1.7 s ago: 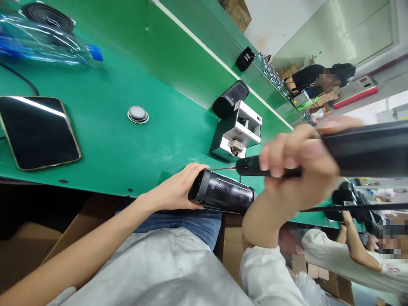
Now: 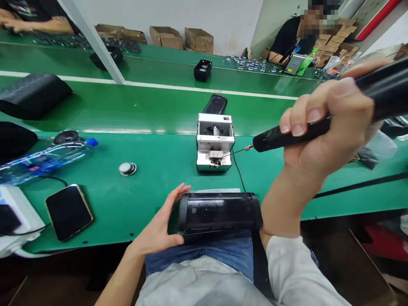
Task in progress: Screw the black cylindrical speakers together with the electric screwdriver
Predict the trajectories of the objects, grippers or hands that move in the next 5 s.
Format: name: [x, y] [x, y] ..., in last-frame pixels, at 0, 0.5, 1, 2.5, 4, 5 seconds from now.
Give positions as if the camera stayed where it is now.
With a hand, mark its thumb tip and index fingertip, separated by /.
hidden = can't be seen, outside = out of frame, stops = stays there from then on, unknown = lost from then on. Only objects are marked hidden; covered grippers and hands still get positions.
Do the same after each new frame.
black electric screwdriver: [338, 113] [253, 81] [256, 108] [181, 136] [224, 126] [231, 139]
black cylindrical speaker: [219, 212] [218, 211] [218, 211] [208, 212] [217, 212] [217, 212]
left hand: [182, 233]/[181, 185] [198, 232]/[192, 188] [199, 231]/[193, 191] [198, 225]/[193, 191] stops
right hand: [337, 84]/[351, 78] [211, 83]/[230, 94] [220, 107]/[233, 104] [107, 173]/[155, 136] [177, 134]/[191, 131] [178, 151]/[201, 134]

